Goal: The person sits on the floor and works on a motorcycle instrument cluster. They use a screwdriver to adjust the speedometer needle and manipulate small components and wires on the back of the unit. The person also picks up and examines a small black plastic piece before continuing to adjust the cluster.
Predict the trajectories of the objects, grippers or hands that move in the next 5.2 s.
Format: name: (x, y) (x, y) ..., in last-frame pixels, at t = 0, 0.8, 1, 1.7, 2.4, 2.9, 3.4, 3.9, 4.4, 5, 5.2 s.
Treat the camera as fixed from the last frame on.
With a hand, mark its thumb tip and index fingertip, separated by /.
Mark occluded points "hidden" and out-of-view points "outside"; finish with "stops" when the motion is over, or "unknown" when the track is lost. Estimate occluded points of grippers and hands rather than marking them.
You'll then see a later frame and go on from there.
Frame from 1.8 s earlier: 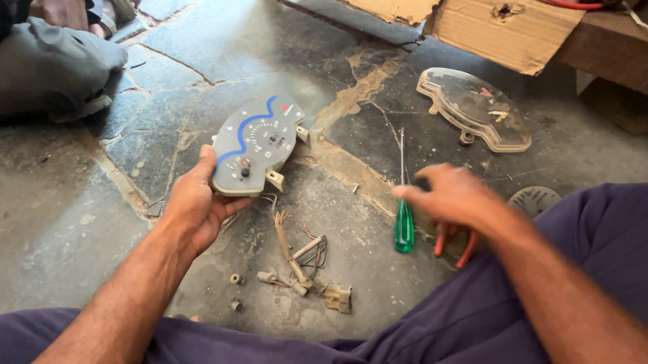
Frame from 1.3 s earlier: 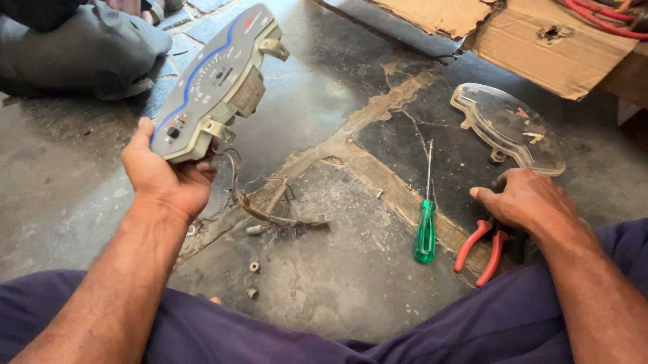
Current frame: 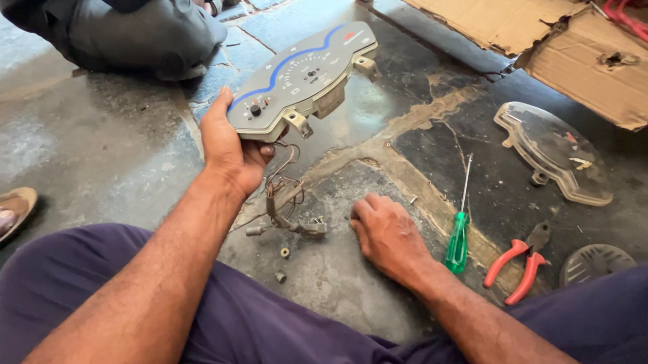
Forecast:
grey instrument cluster with wires: (302, 81) (344, 128) (354, 138) (319, 114) (195, 21) (237, 38) (306, 100) (318, 111) (345, 140) (406, 134) (420, 140)
clear plastic cluster cover: (555, 152) (555, 152) (555, 152) (555, 152) (555, 152) (555, 152) (565, 138) (617, 147) (602, 145) stops
left hand: (225, 88)/(264, 93) (283, 100)/(309, 117) (297, 105)/(322, 121) (254, 103)/(284, 112) (146, 44)/(197, 49) (164, 60)/(210, 59) (237, 101)/(270, 106) (250, 106)/(283, 114) (284, 117)/(309, 133) (314, 85)/(347, 114) (332, 90)/(358, 133)
right hand: (353, 224)/(355, 215) (362, 228)/(365, 221) (379, 231)/(383, 226) (435, 214)/(452, 200) (449, 226)/(474, 199) (516, 189)/(545, 174) (553, 163)/(619, 137) (607, 170)/outside (509, 188)/(513, 172) (519, 123)/(450, 143) (551, 126)/(452, 128)

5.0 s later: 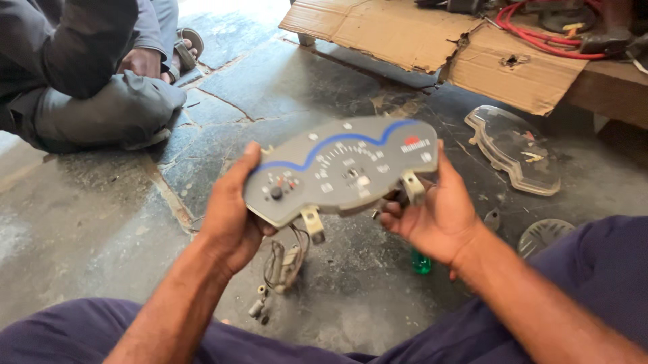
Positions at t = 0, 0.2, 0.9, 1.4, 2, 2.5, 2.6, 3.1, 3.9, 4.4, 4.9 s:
grey instrument cluster with wires: (344, 170) (356, 174) (359, 188) (274, 175) (294, 194) (300, 199) stops
left hand: (251, 145)/(286, 163) (267, 146)/(302, 176) (371, 263)/(338, 124) (296, 194)/(243, 144) (298, 203)/(284, 174) (304, 206)/(286, 176) stops
right hand: (440, 143)/(388, 169) (461, 144)/(385, 157) (451, 137)/(382, 150) (388, 189)/(377, 188) (353, 202)/(350, 185) (351, 214)/(347, 189) (351, 214)/(347, 189) (355, 195)/(349, 214) (350, 207)/(342, 202) (346, 221)/(345, 196) (356, 193)/(345, 213)

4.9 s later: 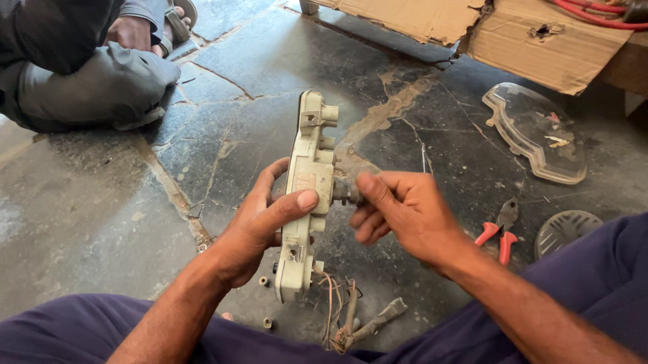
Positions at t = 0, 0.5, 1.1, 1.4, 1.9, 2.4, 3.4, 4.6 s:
grey instrument cluster with wires: (307, 192) (309, 192) (300, 186) (297, 185) (297, 185) (293, 184) (323, 200) (319, 194)
small black plastic nut piece: (355, 192) (358, 194) (351, 186) (348, 182) (346, 183) (343, 177) (364, 214) (362, 207)
left hand: (305, 198)/(287, 168) (307, 198)/(290, 165) (299, 189)/(283, 160) (298, 187)/(287, 158) (295, 186)/(285, 159) (295, 179)/(288, 159) (330, 219)/(289, 165) (329, 223)/(275, 161)
right hand: (365, 182)/(352, 203) (366, 177)/(356, 212) (379, 169)/(351, 217) (383, 173)/(354, 219) (387, 170)/(359, 208) (371, 200)/(352, 246) (370, 186)/(379, 246) (381, 201)/(366, 199)

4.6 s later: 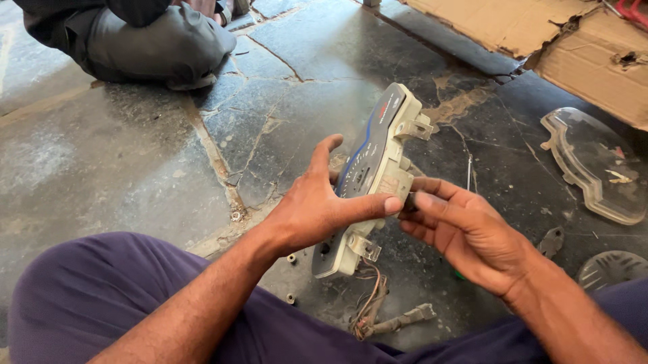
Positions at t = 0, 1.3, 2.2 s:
small black plastic nut piece: (411, 201) (410, 201) (450, 250)
right hand: (434, 198)/(416, 195) (438, 193)/(411, 190) (423, 188)/(407, 209)

